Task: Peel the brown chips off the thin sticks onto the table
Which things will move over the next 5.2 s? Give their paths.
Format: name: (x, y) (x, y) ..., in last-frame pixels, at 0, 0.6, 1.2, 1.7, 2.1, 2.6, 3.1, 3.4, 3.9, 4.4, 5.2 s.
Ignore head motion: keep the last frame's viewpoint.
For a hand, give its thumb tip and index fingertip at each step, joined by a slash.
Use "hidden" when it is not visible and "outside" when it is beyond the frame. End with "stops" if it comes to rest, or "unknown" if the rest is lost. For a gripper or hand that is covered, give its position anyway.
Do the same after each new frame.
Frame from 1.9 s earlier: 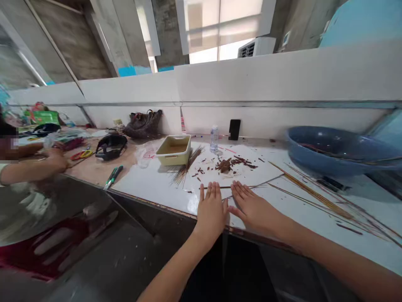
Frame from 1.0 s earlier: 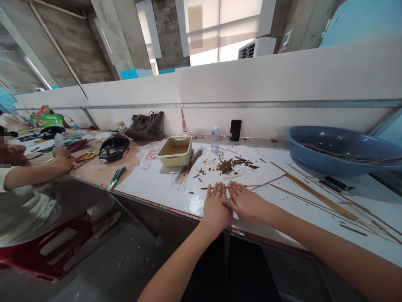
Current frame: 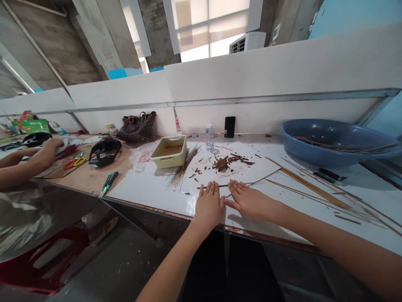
left hand: (222, 195)/(217, 182) (219, 188)/(213, 177) (219, 190)/(212, 179) (216, 192)/(211, 181) (215, 188)/(208, 178) (214, 190)/(207, 179) (210, 190)/(205, 180) (210, 189)/(206, 178) (209, 189)/(206, 178) (208, 190)/(204, 180) (204, 200)/(203, 187)
right hand: (224, 202)/(224, 184) (222, 192)/(226, 178) (222, 196)/(228, 179) (224, 198)/(228, 179) (221, 194)/(230, 176) (223, 197)/(229, 178) (225, 198)/(228, 178) (224, 194)/(226, 177) (225, 195)/(229, 177) (226, 197)/(227, 181) (231, 203)/(230, 184)

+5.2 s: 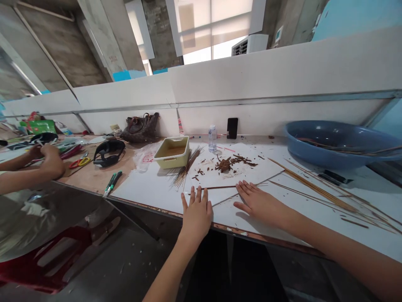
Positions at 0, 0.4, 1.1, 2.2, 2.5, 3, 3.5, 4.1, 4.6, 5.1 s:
left hand: (207, 202)/(207, 189) (208, 197)/(205, 184) (209, 204)/(206, 191) (227, 207)/(223, 192) (224, 192)/(221, 182) (222, 192)/(218, 180) (220, 196)/(217, 183) (220, 199)/(216, 186) (220, 195)/(215, 183) (221, 197)/(214, 183)
right hand: (234, 205)/(233, 186) (233, 202)/(232, 184) (237, 208)/(234, 187) (227, 214)/(227, 192) (224, 198)/(224, 180) (225, 199)/(225, 180) (227, 205)/(229, 184) (230, 206)/(230, 185) (229, 203)/(232, 183) (231, 199)/(230, 180)

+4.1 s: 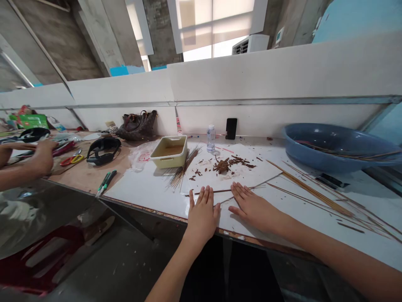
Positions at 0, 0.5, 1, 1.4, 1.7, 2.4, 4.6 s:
thin brown-coated stick: (221, 190) (220, 188) (221, 187) (222, 188) (222, 183) (223, 187) (237, 180)
left hand: (217, 200)/(214, 187) (217, 196)/(213, 184) (218, 198)/(212, 183) (221, 201)/(212, 187) (219, 188)/(209, 177) (216, 199)/(211, 186) unknown
right hand: (228, 207)/(228, 185) (227, 205)/(230, 184) (228, 200)/(228, 181) (230, 205)/(231, 184) (225, 192)/(228, 175) (232, 205)/(233, 183) (241, 138)/(223, 140)

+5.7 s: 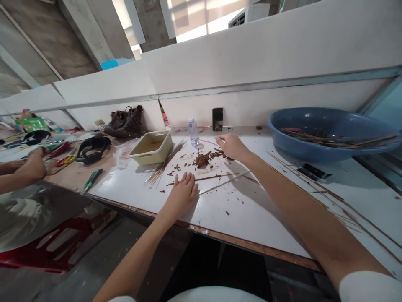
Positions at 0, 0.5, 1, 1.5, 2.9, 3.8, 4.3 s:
thin brown-coated stick: (204, 178) (199, 184) (196, 186) (194, 189) (192, 189) (192, 188) (194, 185)
left hand: (196, 186)/(196, 176) (197, 196)/(196, 183) (197, 199)/(197, 186) (194, 204)/(195, 189) (193, 198)/(193, 185) (191, 192)/(189, 181) (198, 196)/(198, 181)
right hand: (215, 139)/(218, 148) (200, 159)/(204, 164) (199, 203)/(202, 182) (199, 210)/(201, 185) (194, 207)/(196, 185) (194, 199)/(197, 180) (193, 197)/(195, 179)

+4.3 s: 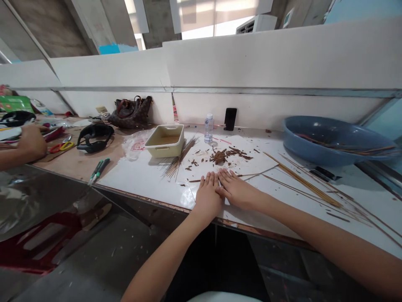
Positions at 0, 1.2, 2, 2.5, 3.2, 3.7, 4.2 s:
left hand: (220, 189)/(217, 175) (222, 197)/(218, 182) (218, 181)/(214, 169) (220, 197)/(214, 182) (218, 185)/(211, 173) (217, 184)/(212, 173) (216, 193)/(213, 180)
right hand: (215, 189)/(214, 173) (218, 200)/(217, 182) (214, 184)/(215, 169) (219, 202)/(221, 180) (217, 190)/(218, 172) (218, 189)/(218, 174) (223, 198)/(221, 179)

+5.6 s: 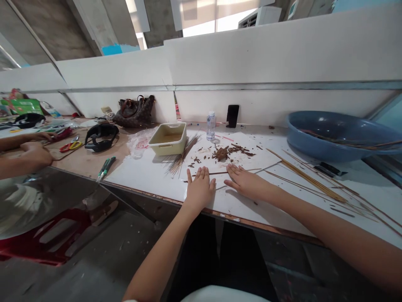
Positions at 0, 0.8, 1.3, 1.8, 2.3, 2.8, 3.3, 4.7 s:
left hand: (213, 179)/(209, 169) (213, 185)/(209, 173) (211, 181)/(209, 170) (211, 181)/(209, 170) (210, 182)/(209, 172) (209, 180)/(208, 170) (209, 172)/(212, 163) (222, 185)/(219, 174)
right hand: (225, 184)/(224, 168) (226, 192)/(227, 172) (226, 189)/(226, 169) (228, 187)/(227, 171) (228, 188)/(226, 171) (228, 190)/(227, 173) (230, 194)/(227, 175) (221, 193)/(222, 174)

